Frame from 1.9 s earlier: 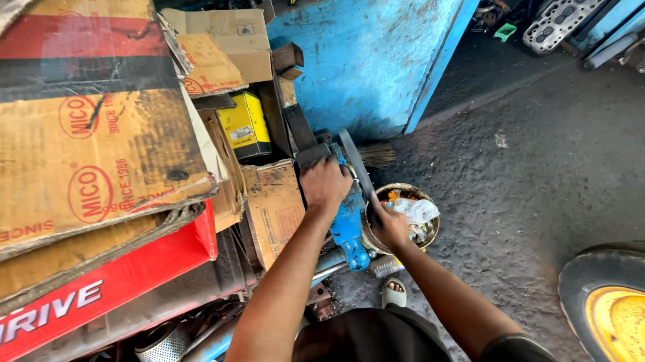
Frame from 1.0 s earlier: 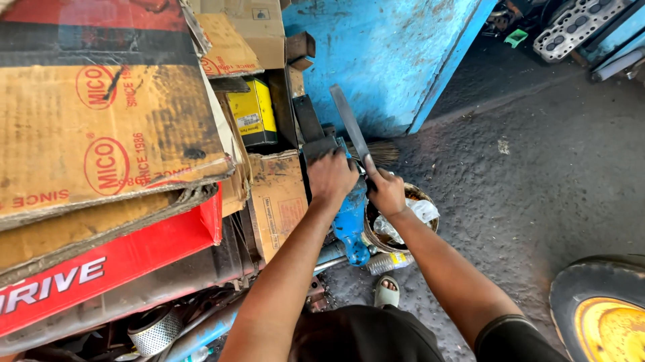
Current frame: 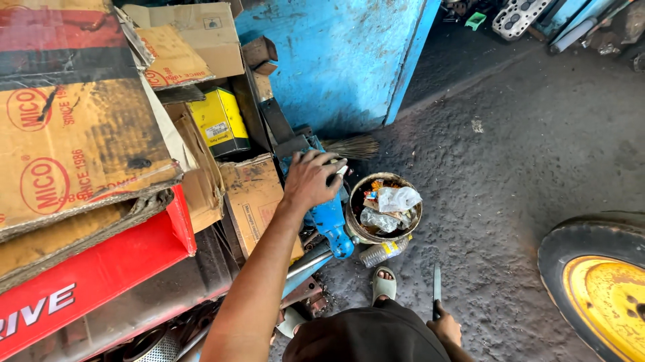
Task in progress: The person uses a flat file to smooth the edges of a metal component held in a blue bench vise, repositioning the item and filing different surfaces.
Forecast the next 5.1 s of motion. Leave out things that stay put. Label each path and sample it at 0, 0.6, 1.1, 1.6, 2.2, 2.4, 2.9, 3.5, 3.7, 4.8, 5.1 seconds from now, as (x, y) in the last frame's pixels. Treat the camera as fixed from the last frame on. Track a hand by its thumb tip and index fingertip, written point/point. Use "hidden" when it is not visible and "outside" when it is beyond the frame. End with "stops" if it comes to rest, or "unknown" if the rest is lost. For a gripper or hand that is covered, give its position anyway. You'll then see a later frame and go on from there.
flat metal file with black handle: (437, 297) (424, 288) (429, 271) (443, 263) (454, 279) (446, 261) (402, 191) (375, 205) (377, 201) (371, 191) (372, 191)
left hand: (338, 179)/(342, 162) (338, 170)/(335, 164) (349, 159)/(317, 135) (329, 163)/(307, 135) (340, 159)/(314, 139) (344, 158)/(320, 144) (343, 165)/(326, 150) (347, 165)/(326, 154) (343, 166)/(327, 155) (340, 165)/(327, 166) (344, 165)/(322, 160)
right hand: (430, 321)/(436, 292) (420, 313)/(426, 288) (424, 295)/(428, 271) (449, 281)/(449, 284) (455, 276)/(458, 291) (453, 261)/(456, 275) (405, 225)/(402, 229) (383, 233)/(381, 240) (392, 229)/(384, 238) (388, 222)/(380, 230) (388, 222)/(380, 229)

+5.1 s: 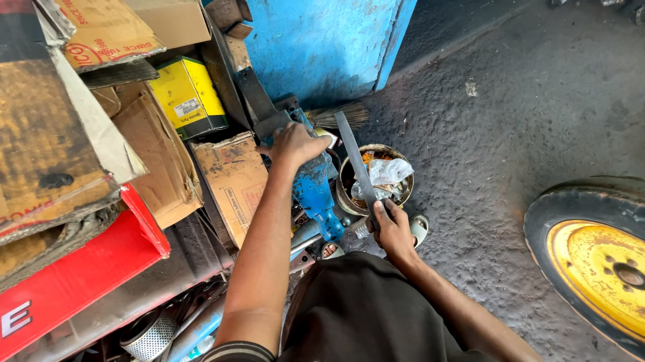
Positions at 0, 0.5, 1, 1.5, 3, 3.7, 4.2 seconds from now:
left hand: (328, 141)/(306, 136) (329, 140)/(307, 136) (327, 148)/(323, 135) (335, 138)/(322, 138) (336, 144)/(328, 144) (325, 146)/(333, 138) (322, 124)/(321, 139)

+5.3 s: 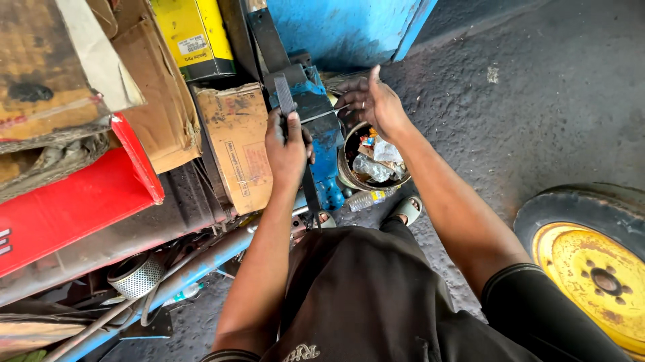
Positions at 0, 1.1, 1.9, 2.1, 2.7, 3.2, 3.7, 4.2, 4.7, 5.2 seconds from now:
right hand: (377, 66)/(341, 89) (382, 65)/(348, 63) (411, 111)/(364, 116) (407, 112)/(356, 115) (418, 117)/(354, 114) (397, 113)/(341, 114) (381, 107)/(379, 91) (345, 118)/(337, 113) (339, 113)/(342, 118) (350, 109)/(339, 106)

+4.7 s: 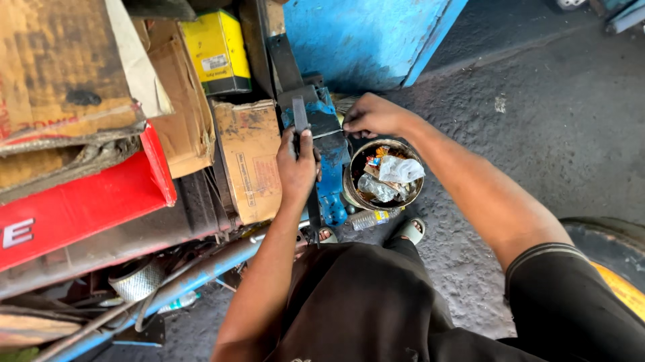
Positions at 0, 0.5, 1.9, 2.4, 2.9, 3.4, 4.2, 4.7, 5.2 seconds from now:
flat metal file with black handle: (306, 169) (307, 155) (312, 145) (307, 144) (308, 143) (308, 143) (330, 136) (353, 153) (348, 130)
thin metal rod: (326, 134) (327, 125) (344, 120) (338, 122) (341, 119) (343, 110) (315, 145) stops
left hand: (308, 132)/(310, 128) (303, 125)/(304, 125) (311, 123)/(305, 135) (306, 124)/(303, 137) (307, 124)/(303, 138) (305, 122)/(304, 137) (319, 102)/(329, 99) (355, 90)/(340, 93) (337, 66)/(328, 72)
right hand: (347, 128)/(349, 133) (358, 125)/(347, 121) (355, 127)/(352, 123) (343, 130)/(352, 130) (345, 132)/(349, 128) (342, 129)/(356, 130) (348, 169)/(348, 191) (367, 183)/(360, 202) (363, 167)/(368, 160)

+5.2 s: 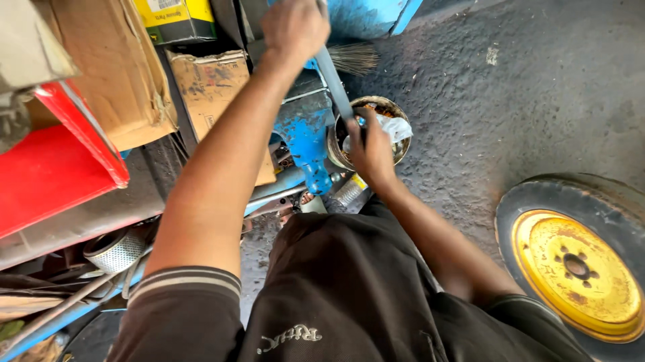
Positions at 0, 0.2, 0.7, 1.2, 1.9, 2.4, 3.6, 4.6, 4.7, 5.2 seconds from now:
flat metal file with black handle: (334, 80) (344, 106) (339, 104) (334, 74) (341, 105) (343, 107) (353, 127) (323, 51) (329, 63) (330, 66)
left hand: (321, 0)/(311, 8) (345, 40)/(330, 46) (341, 43)/(324, 22) (337, 43)/outside (332, 53)/outside (332, 58)/outside (338, 46)/outside outside (303, 0)/(299, 15) outside/(312, 24)
right hand: (350, 122)/(354, 115) (345, 166)/(353, 125) (355, 163)/(351, 123) (350, 150)/(345, 101) (352, 162)/(349, 119) (357, 164)/(352, 120) (357, 182)/(363, 148) (341, 86)/(341, 115) (344, 94)/(344, 127) (343, 102)/(339, 134)

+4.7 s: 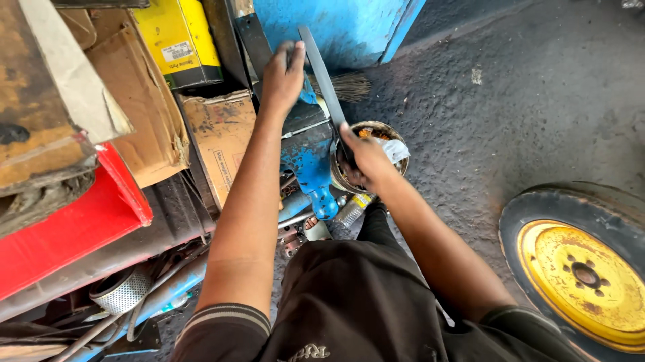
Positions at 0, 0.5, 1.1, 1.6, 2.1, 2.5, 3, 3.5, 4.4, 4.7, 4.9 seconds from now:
flat metal file with black handle: (329, 98) (329, 99) (328, 93) (333, 99) (348, 118) (349, 135) (334, 104) (325, 87) (338, 114) (346, 119) (387, 154)
left hand: (300, 43)/(297, 55) (287, 42)/(310, 62) (321, 100)/(312, 94) (326, 104)/(309, 98) (332, 108)/(311, 102) (330, 105)/(308, 102) (328, 105)/(308, 99) (321, 106)/(306, 94) (325, 103)/(307, 96) (332, 102)/(309, 99) (332, 102)/(310, 99)
right hand: (345, 125)/(347, 154) (344, 132)/(342, 161) (344, 128)/(347, 154) (348, 132)/(348, 157) (358, 146)/(360, 176) (360, 163)/(361, 188) (348, 137)/(347, 163) (344, 124)/(346, 154) (348, 143)/(353, 163) (357, 152)/(353, 172) (388, 176)/(382, 196)

